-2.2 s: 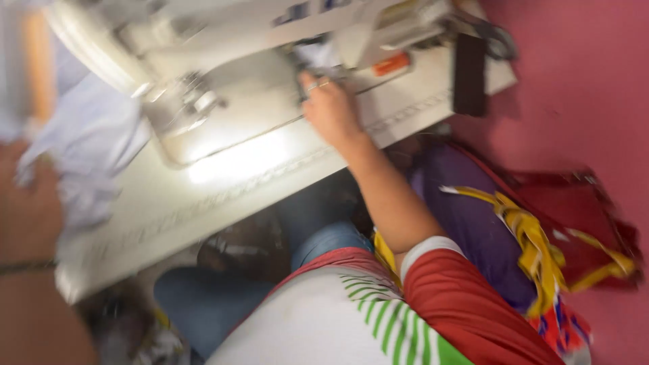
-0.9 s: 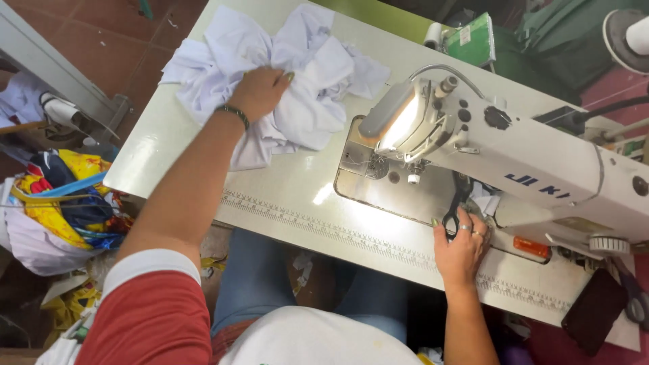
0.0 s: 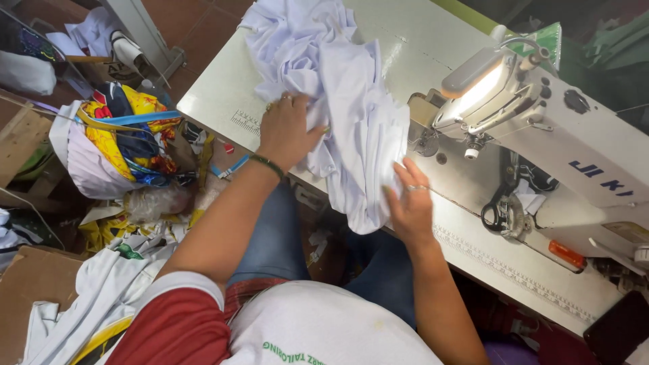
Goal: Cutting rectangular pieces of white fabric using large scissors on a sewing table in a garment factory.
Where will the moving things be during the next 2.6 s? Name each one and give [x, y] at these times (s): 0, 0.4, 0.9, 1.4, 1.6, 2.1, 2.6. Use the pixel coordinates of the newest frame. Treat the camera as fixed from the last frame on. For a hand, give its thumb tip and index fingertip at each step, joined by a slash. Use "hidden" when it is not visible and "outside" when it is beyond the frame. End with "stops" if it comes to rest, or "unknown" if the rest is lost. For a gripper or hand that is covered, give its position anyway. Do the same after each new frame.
large white fabric panel: [335, 137] [350, 148] [328, 143] [330, 128] [330, 128] [302, 110] [317, 116]
crumpled white fabric bundle: [289, 51] [290, 75] [307, 48] [333, 21] [344, 32] [331, 34] [331, 34]
small white fabric piece: [385, 157] [413, 195] [496, 312] [410, 258] [390, 248] [432, 228] [466, 167]
left hand: [323, 129]/[306, 102] [378, 237]/[382, 231] [291, 70]/[300, 50] [347, 65]/[346, 16] [352, 80]/[348, 18] [344, 198]/[354, 193] [401, 190]/[406, 180]
right hand: [387, 186]/[397, 166] [431, 206]/[434, 206] [639, 328]/[605, 326] [387, 223]/[386, 191] [397, 206]/[396, 193] [445, 224]/[453, 216] [415, 191]/[429, 172]

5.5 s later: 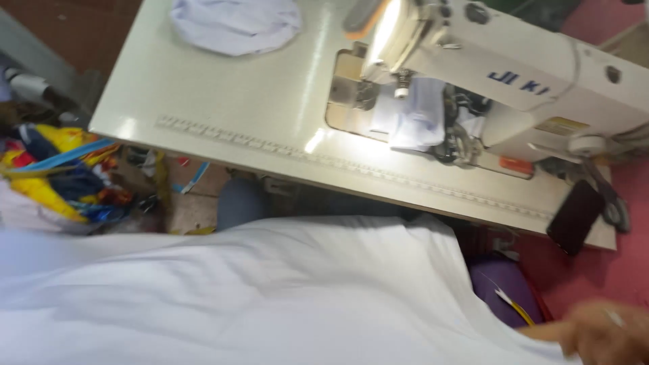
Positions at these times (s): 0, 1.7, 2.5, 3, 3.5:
large white fabric panel: [274, 294] [276, 244] [381, 194] [474, 156] [434, 177]
left hand: outside [333, 199]/[335, 160] [257, 218]/[263, 226] [367, 198]/[383, 186] [378, 186]/[373, 181]
right hand: [580, 275]/[570, 270] [365, 217]/[354, 215] [578, 125]/[577, 125] [630, 32]/[628, 43] [560, 71]/[554, 52]

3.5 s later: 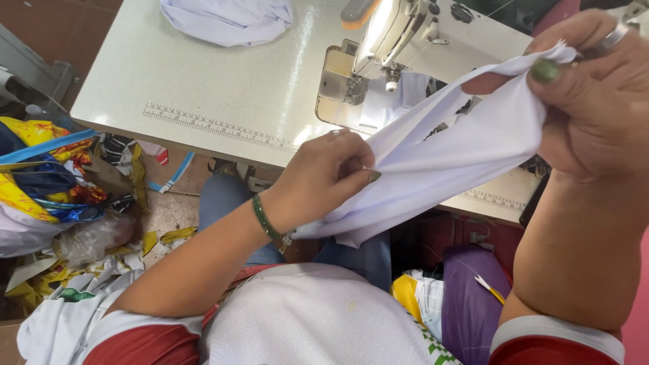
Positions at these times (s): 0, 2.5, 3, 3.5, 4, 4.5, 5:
large white fabric panel: [436, 157] [289, 125] [283, 128] [228, 175] [285, 232] [329, 210] [367, 173]
right hand: [537, 69]/[531, 53] [526, 139]/[541, 127] [502, 119]/[509, 111] [465, 186]/[486, 198] [338, 194]/[330, 189] [358, 170]/[352, 166] [500, 115]/[508, 108]

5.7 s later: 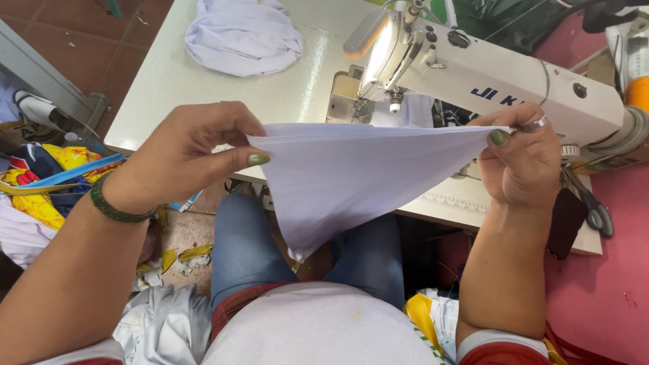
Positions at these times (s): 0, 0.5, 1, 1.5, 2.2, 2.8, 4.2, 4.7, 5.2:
large white fabric panel: [345, 177] [318, 191] [325, 177] [186, 123] [240, 120] [244, 127] [249, 122] [247, 130] [250, 135]
crumpled white fabric bundle: [243, 36] [243, 36] [243, 36] [243, 36] [243, 36] [233, 6] hidden hidden [352, 23]
left hand: [260, 158]/[260, 144] [241, 143]/[237, 139] [235, 132]/[244, 124] [110, 80]/[128, 65] [332, 91]/[364, 79] [224, 5]/outside [268, 96]/[265, 89] [179, 114]/[142, 91] [194, 97]/[180, 73]
right hand: [493, 133]/[495, 127] [446, 149]/[451, 139] [448, 155]/[453, 141] [378, 134]/[387, 118] [348, 179]/[339, 177] [351, 176]/[343, 177] [356, 174]/[349, 172] [352, 179]/[345, 176] [291, 106]/[305, 88]

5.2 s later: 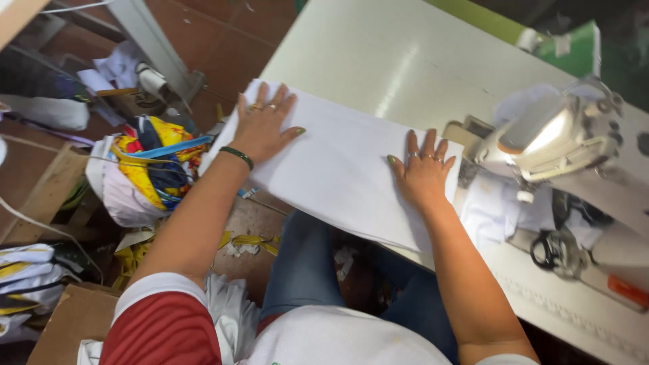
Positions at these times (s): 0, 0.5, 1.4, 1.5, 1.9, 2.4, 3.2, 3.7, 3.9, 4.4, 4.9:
large black-handled scissors: [557, 235] [557, 235] [557, 235] [557, 235] [582, 236] [519, 248] [420, 268] [420, 266] [417, 245] [414, 234] [409, 216]
large white fabric panel: [340, 167] [333, 158] [321, 154] [321, 154] [317, 148] [317, 149] [312, 156] stops
left hand: [299, 125]/[291, 96] [248, 73]/[248, 75] [323, 130]/[295, 88] [339, 138]/[314, 95] [326, 139]/[296, 101] [426, 199]/[412, 153] [352, 166]/[322, 121] stops
right hand: [395, 157]/[413, 137] [390, 149]/[410, 125] [547, 263]/[551, 247] [555, 262]/[561, 247] [581, 263]/[593, 235] unknown

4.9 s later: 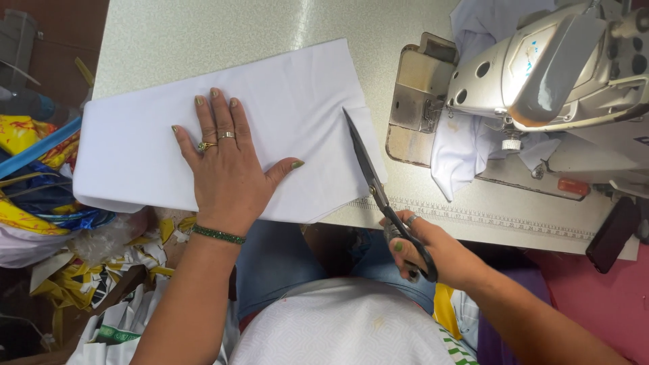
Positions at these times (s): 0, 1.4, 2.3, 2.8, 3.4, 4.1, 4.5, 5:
large black-handled scissors: [382, 199] [354, 138] [421, 220] [442, 264] [385, 224] [373, 207] [375, 207] [360, 186]
large white fabric panel: [238, 140] [238, 140] [224, 129] [230, 126] [224, 129] stops
left hand: [299, 160]/[233, 99] [299, 163]/[231, 101] [301, 135]/[229, 76] [287, 161]/[218, 92] [286, 165]/[210, 98] stops
right hand: [388, 239]/[380, 227] [352, 163]/[363, 177] [439, 245]/[414, 237] [477, 319]/[444, 289] [388, 276]/[387, 238] [372, 259]/[380, 219] [375, 259]/[383, 231] [364, 227]/[363, 212]

